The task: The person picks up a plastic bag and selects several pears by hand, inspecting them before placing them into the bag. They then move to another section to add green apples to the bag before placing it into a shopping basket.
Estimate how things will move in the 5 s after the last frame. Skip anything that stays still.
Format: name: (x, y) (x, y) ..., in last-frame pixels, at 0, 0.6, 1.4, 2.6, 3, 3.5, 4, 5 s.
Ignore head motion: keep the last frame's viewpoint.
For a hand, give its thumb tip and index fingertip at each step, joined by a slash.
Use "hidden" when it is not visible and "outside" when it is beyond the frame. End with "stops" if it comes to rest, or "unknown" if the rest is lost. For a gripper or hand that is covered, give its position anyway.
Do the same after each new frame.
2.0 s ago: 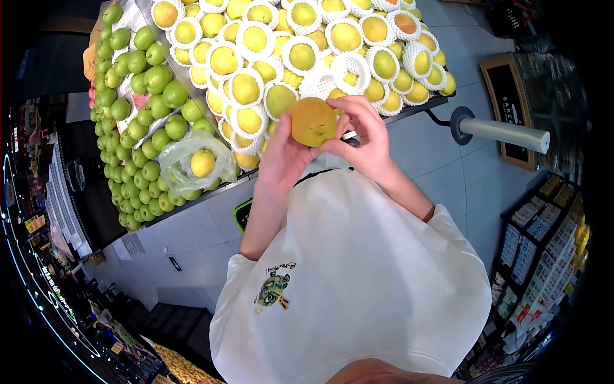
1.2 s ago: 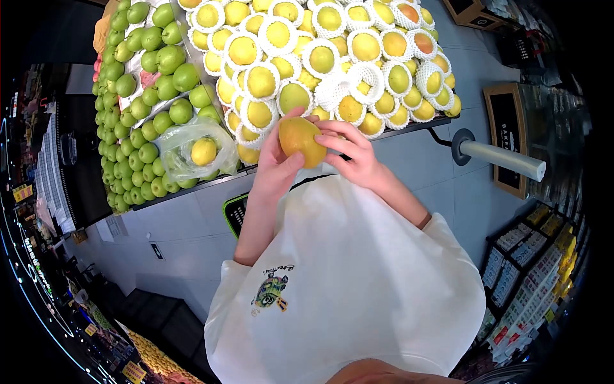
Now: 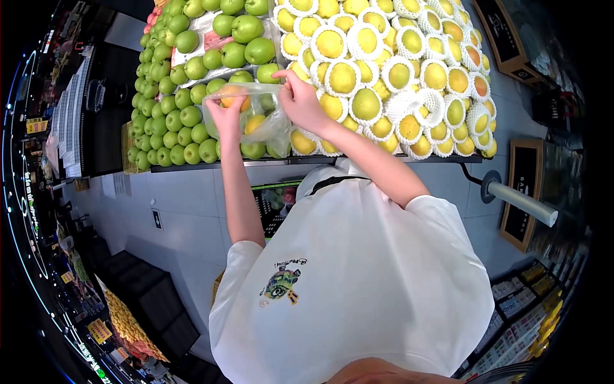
clear plastic bag: (249, 115) (239, 112) (261, 112) stops
yellow pear: (399, 75) (399, 75) (399, 75) (436, 75) (445, 78) (466, 90) (452, 101) (429, 127)
left hand: (239, 89)/(222, 92) (260, 100)/(240, 90) (258, 102)/(239, 89) (402, 139)/(401, 134) (403, 143)/(403, 136) (403, 143)/(404, 136) (404, 143)/(405, 136) (427, 148)/(418, 113)
right hand: (281, 92)/(274, 78) (258, 106)/(255, 92) (308, 127)/(307, 95) (433, 83)/(445, 69) (444, 81)/(454, 70) (473, 87)/(458, 77) (473, 98)/(446, 83) (433, 146)/(436, 109)

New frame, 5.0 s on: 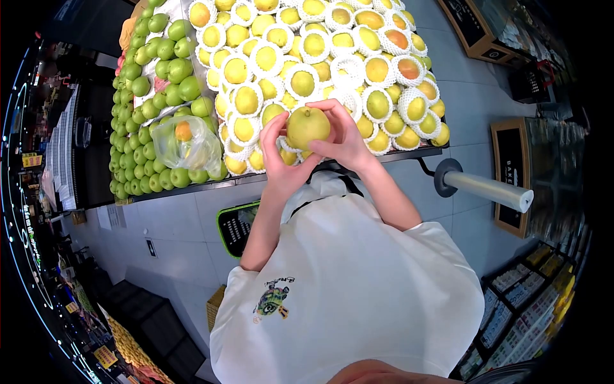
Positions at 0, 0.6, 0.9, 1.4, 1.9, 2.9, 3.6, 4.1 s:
yellow pear: (308, 128) (282, 133) (210, 146) (189, 139) (203, 136) (210, 138) stops
left hand: (320, 150)/(282, 117) (293, 151)/(263, 123) (219, 151)/(189, 145) (197, 142)/(174, 136) (210, 140)/(188, 129) (209, 142)/(198, 134) (259, 107)/(240, 88) (255, 111)/(230, 88)
right hand: (310, 146)/(310, 107) (294, 118)/(269, 125) (267, 136)/(254, 136) (250, 141)/(243, 137) (260, 132)/(253, 131) (268, 129)/(261, 128) (283, 127)/(276, 125) (272, 109)/(269, 99)

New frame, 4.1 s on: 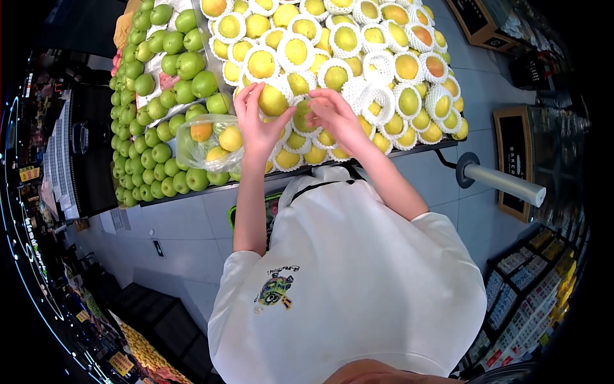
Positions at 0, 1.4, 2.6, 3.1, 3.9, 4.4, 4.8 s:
yellow pear in white foam net: (273, 100) (286, 137) (278, 99) stops
left hand: (291, 109)/(265, 85) (302, 157)/(273, 122) (308, 123)/(282, 106) (369, 155)/(368, 153) (390, 166)/(391, 159) (386, 162)/(386, 155) (381, 160)/(380, 155)
right hand: (315, 108)/(308, 97) (293, 134)/(292, 120) (358, 153)/(358, 147) (443, 110)/(453, 102) (435, 109)/(450, 98) (453, 107)/(456, 102) (447, 76)/(449, 72)

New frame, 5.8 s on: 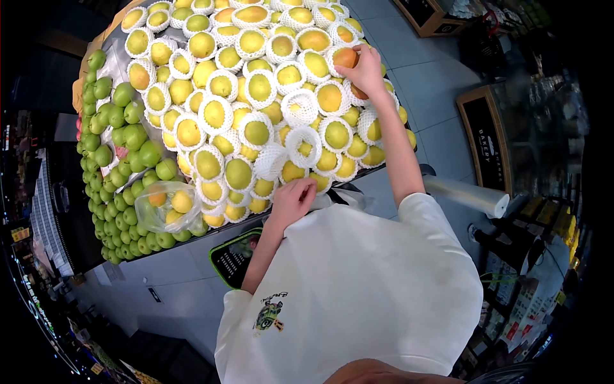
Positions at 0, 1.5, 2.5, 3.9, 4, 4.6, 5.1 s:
red-blushed green pear: (345, 60) (295, 172) (288, 178) (340, 169) (340, 166) (353, 153) (348, 160)
white foam net sleeve: (342, 61) (307, 173) (296, 175) (291, 174) (291, 173) (289, 176) (289, 178)
left hand: (314, 188)/(313, 183) (300, 196)/(290, 190) (289, 192)/(285, 188) (267, 175)/(280, 169) (267, 175)/(280, 169) (264, 177)/(275, 171) (262, 182)/(272, 176)
right hand: (336, 70)/(355, 50) (305, 193)/(306, 140) (298, 202)/(297, 144) (364, 138)/(320, 158) (365, 139)/(320, 155) (365, 139)/(330, 159) (374, 147)/(333, 155)

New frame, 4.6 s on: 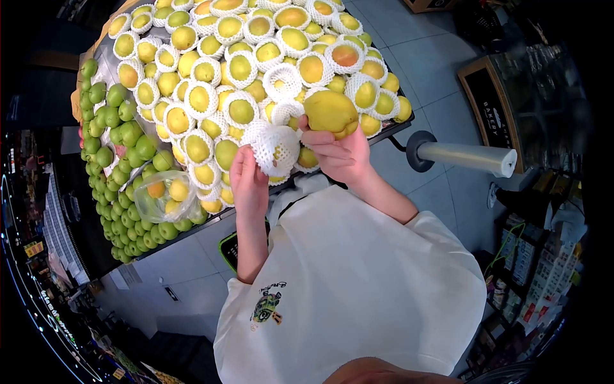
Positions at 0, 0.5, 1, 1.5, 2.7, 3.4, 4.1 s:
red-blushed green pear: (330, 113) (323, 120) (285, 154) (247, 158) (169, 195) (144, 203) (152, 209)
white foam net sleeve: (272, 148) (269, 150) (248, 159) (229, 186) (199, 225) (161, 235) (147, 236)
left hand: (244, 150)/(256, 144) (241, 154)/(252, 148) (233, 159)/(245, 150) (228, 174)/(222, 154) (210, 197)/(211, 186) (155, 217)/(160, 220) (141, 219)/(144, 219)
right hand: (344, 99)/(303, 120) (351, 104)/(302, 114) (282, 184)/(280, 128) (252, 179)/(248, 139) (175, 210)/(157, 181) (149, 214)/(136, 195) (157, 214)/(147, 207)

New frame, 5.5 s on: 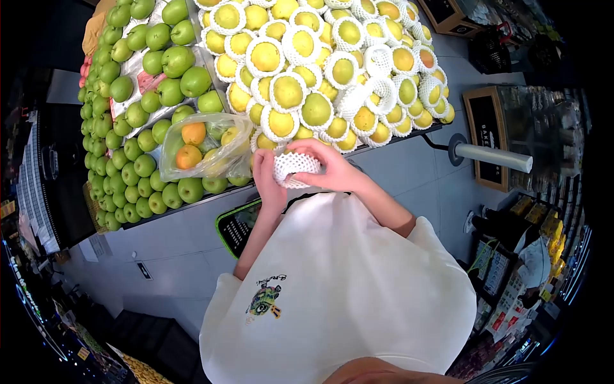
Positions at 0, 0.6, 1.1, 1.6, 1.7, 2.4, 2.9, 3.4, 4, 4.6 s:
clear plastic bag: (205, 147) (205, 147) (205, 147) (205, 147) (205, 147) (205, 147) (203, 152) (196, 152) stops
yellow pear: (231, 137) (231, 137) (231, 137) (231, 137) (231, 137) (231, 137) (231, 137) (231, 137) (233, 151) (238, 150)
white foam net sleeve: (296, 169) (447, 77) (432, 41) (413, 32) (420, 33) (414, 34) stops
left hand: (269, 153)/(272, 157) (334, 164)/(324, 146) (352, 158)/(346, 145) (358, 166)/(354, 158) (348, 162)/(346, 156) (163, 164)/(154, 178) (170, 162)/(171, 158) (161, 165)/(169, 160) (138, 170)/(150, 167) (150, 159)/(154, 159)
right hand: (299, 178)/(291, 145) (451, 78)/(448, 69) (449, 39)/(450, 39) (422, 32)/(420, 24) (431, 48)/(429, 39) (295, 160)/(286, 153) (230, 132)/(228, 102) (225, 134)/(226, 129) (236, 107)/(230, 103) (215, 122)/(211, 103)

